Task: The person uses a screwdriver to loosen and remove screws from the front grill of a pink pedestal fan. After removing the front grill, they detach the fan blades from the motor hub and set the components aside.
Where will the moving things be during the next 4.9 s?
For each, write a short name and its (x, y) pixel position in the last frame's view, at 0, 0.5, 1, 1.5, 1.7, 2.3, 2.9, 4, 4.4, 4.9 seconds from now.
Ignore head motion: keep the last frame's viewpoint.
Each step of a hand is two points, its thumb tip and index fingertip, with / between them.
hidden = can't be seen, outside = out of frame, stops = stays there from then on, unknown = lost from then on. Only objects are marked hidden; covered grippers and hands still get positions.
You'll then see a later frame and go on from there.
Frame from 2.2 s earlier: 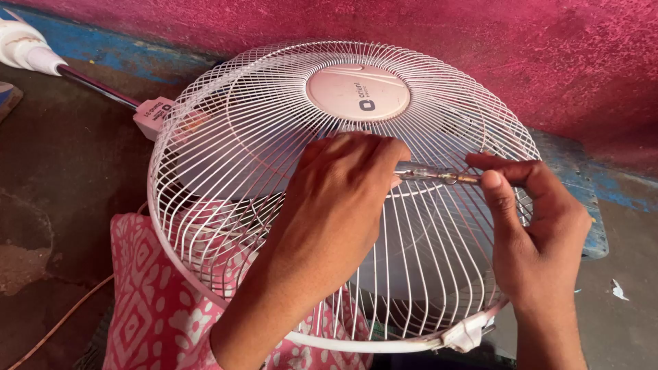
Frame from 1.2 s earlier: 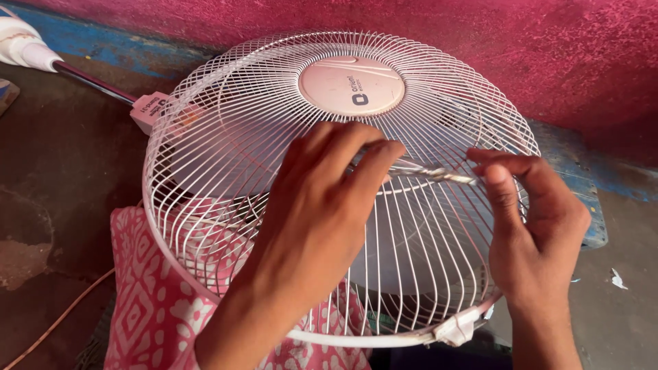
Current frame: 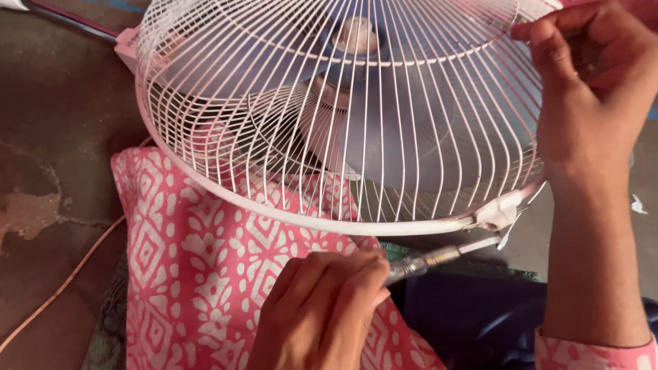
clear-handled screwdriver: (409, 267) (413, 269) (413, 261) (419, 251) (417, 253) (425, 259) (420, 258) (432, 245) (430, 263) (435, 257)
left hand: (380, 291)/(380, 264) (383, 301)/(402, 257) (372, 290)/(406, 246) (356, 281)/(413, 244) (362, 285)/(407, 250) (373, 305)/(416, 255) (369, 304)/(409, 254) (434, 256)/(414, 248) (420, 282)/(428, 254) (460, 273)/(419, 249)
right hand: (543, 22)/(542, 37) (538, 15)/(537, 30) (569, 112)/(583, 102) (563, 168)/(580, 127) (558, 166)/(575, 128) (550, 162)/(571, 122) (559, 160)/(578, 118) (585, 167)/(572, 121) (564, 165)/(576, 120) (581, 165)/(584, 121)

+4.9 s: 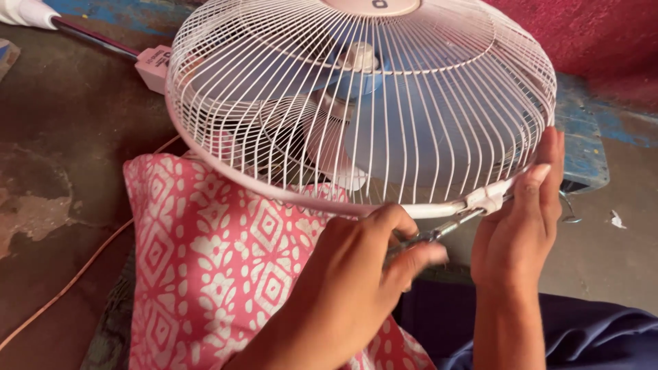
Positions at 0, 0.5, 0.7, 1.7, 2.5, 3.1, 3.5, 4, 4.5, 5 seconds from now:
clear-handled screwdriver: (419, 241) (434, 228) (443, 227) (435, 232) (436, 231) (437, 229) (452, 221) (446, 233) stops
left hand: (440, 253)/(406, 235) (427, 240)/(416, 213) (411, 253)/(414, 214) (431, 278)/(419, 229) (402, 250)/(412, 218) (383, 256)/(406, 230) (432, 278)/(433, 234) (393, 250)/(414, 222) (400, 247)/(415, 214) (398, 242)/(416, 215)

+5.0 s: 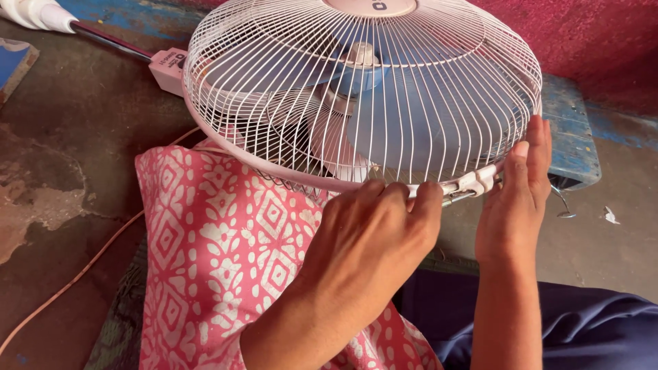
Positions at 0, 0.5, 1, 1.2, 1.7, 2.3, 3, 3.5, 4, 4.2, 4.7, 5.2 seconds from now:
clear-handled screwdriver: (444, 201) (439, 202) (440, 201) (435, 205) (437, 203) (430, 210) (433, 206) (422, 225) (434, 204) (436, 207) (439, 212) (439, 206)
left hand: (398, 215)/(414, 190) (401, 217)/(409, 200) (387, 224)/(406, 197) (395, 220)/(408, 201) (397, 227)/(408, 204) (402, 218)/(408, 191) (429, 243)/(412, 198) (443, 255)/(416, 226) (398, 228)/(401, 211) (400, 226)/(408, 197) (411, 231)/(423, 197) (407, 236)/(410, 215)

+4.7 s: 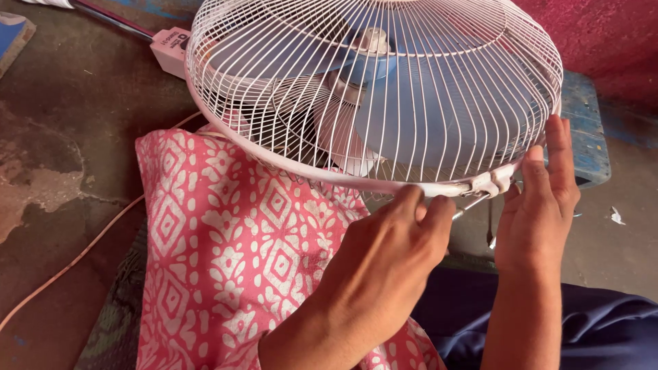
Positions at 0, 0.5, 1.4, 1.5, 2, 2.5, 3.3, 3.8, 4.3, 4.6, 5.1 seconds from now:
clear-handled screwdriver: (455, 214) (453, 206) (457, 206) (462, 205) (473, 196) (472, 204) (413, 204) (493, 196) (484, 194) (480, 196) (478, 210)
left hand: (425, 232)/(439, 197) (418, 237)/(422, 215) (411, 226)/(414, 224) (443, 219)/(429, 212) (431, 218)/(430, 207) (436, 230)/(459, 184) (457, 212)/(448, 194) (451, 230)/(457, 206) (439, 220)/(441, 199) (443, 224)/(453, 196) (444, 238)/(468, 180)
right hand: (534, 152)/(554, 118) (534, 151)/(555, 117) (533, 153)/(552, 121) (533, 155)/(554, 121) (536, 154)/(555, 121) (538, 155)/(554, 123) (538, 154)/(556, 121) (543, 160)/(559, 127) (512, 193)/(526, 171) (501, 199)/(526, 168) (474, 198)/(486, 190)

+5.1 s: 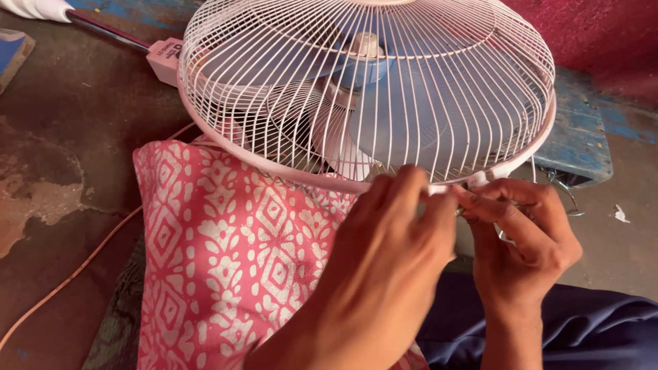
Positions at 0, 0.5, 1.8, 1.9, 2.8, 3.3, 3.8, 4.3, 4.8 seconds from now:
clear-handled screwdriver: (456, 211) (415, 213) (417, 207) (421, 208) (420, 215) (427, 220) (424, 225) (422, 234) (440, 203)
left hand: (425, 239)/(445, 181) (400, 244)/(364, 244) (404, 220)/(387, 205) (423, 243)/(392, 201) (430, 241)/(388, 225) (421, 247)/(399, 232) (403, 235)/(401, 205) (440, 260)/(409, 226) (406, 230)/(407, 203)
right hand: (459, 198)/(469, 189) (468, 193)/(521, 161) (469, 196)/(504, 170) (471, 194)/(515, 166) (484, 193)/(515, 169) (479, 196)/(515, 167) (482, 198)/(516, 166) (483, 195)/(511, 166) (485, 191)/(514, 162)

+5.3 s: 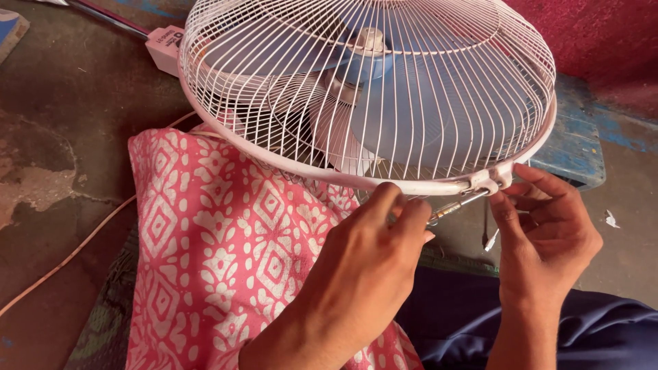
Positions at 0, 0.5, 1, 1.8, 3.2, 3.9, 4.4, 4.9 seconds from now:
clear-handled screwdriver: (433, 218) (459, 201) (445, 205) (450, 202) (457, 196) (452, 205) (449, 207) (439, 214)
left hand: (419, 236)/(416, 212) (419, 232)/(422, 213) (418, 226)/(430, 201) (414, 224)/(416, 208) (416, 225)/(417, 207) (422, 226)/(424, 205) (445, 212)/(430, 209) (420, 252)/(433, 205)
right hand: (494, 192)/(520, 170) (497, 190)/(523, 165) (498, 188)/(525, 164) (501, 189)/(524, 165) (501, 191)/(520, 168) (502, 193)/(522, 171) (473, 220)/(437, 209) (470, 206)/(439, 201)

